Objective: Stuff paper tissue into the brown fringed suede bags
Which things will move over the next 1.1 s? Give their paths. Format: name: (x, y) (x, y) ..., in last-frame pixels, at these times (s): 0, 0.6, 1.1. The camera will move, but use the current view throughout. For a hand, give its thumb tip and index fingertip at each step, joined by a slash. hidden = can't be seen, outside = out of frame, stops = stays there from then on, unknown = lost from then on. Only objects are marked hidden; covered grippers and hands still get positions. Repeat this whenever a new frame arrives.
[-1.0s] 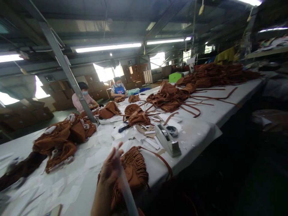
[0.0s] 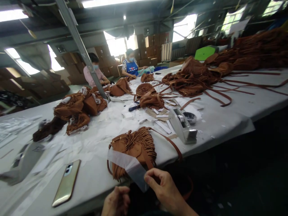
left hand: (115, 183)/(124, 188) (136, 172)/(140, 179) (129, 165)/(133, 171)
right hand: (145, 174)/(145, 181) (150, 179)/(147, 175) unknown

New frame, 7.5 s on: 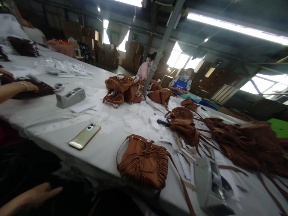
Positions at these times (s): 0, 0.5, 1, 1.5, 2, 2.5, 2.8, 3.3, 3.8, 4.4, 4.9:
brown fringed suede bag with long strap: (144, 162) (144, 163) (144, 161) (142, 158) (142, 162) (146, 160) (143, 161) (137, 170) (137, 176) (139, 176) (139, 175)
long translucent plastic sleeve: hidden hidden (118, 207) (131, 183) (134, 196) (141, 172) (146, 162) (116, 169) (115, 156) (140, 154) (140, 156)

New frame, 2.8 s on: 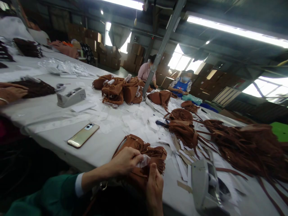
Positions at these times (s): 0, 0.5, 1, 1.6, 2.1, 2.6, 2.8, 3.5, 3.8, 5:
brown fringed suede bag with long strap: (140, 161) (134, 170) (134, 176) (136, 176) (137, 175) (132, 173) (132, 173) (133, 176) (130, 180) (128, 187)
long translucent plastic sleeve: (141, 161) (111, 166) (111, 153) (135, 152) (135, 155) (98, 156) (95, 157) (92, 157) (91, 165) (102, 161)
left hand: (144, 156)/(137, 164) (140, 139)/(131, 145) (137, 125)/(132, 131) (137, 148)/(129, 156) (139, 151)/(132, 157) (128, 140)/(122, 144) (124, 137)/(119, 141) (124, 144)/(118, 151) (118, 148)/(114, 153) (133, 139)/(127, 145)
right hand: (150, 164)/(141, 164) (144, 197)/(134, 187) (153, 199)/(149, 184) (149, 146)/(147, 145) (150, 144)/(150, 143) (143, 145)/(145, 138) (143, 146)/(143, 140) (142, 152)/(142, 145) (139, 152)/(137, 148) (145, 154)/(141, 157)

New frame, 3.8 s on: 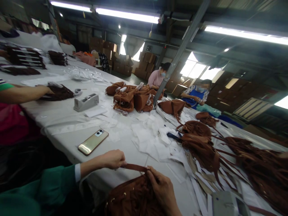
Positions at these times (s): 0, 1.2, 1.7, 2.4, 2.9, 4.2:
brown fringed suede bag with long strap: (135, 199) (140, 213) outside outside outside outside
long translucent plastic sleeve: (97, 179) (109, 179) (133, 180) (118, 214) outside (105, 187)
left hand: (126, 163)/(121, 168) (144, 157)/(136, 163) (137, 174)/(130, 177) (153, 205)/(138, 207) (165, 205)/(167, 192) (57, 187)/(67, 171)
right hand: (149, 172)/(147, 165) (156, 177)/(151, 178) (164, 196)/(160, 201) outside (160, 211)/(158, 204) (171, 204)/(167, 204)

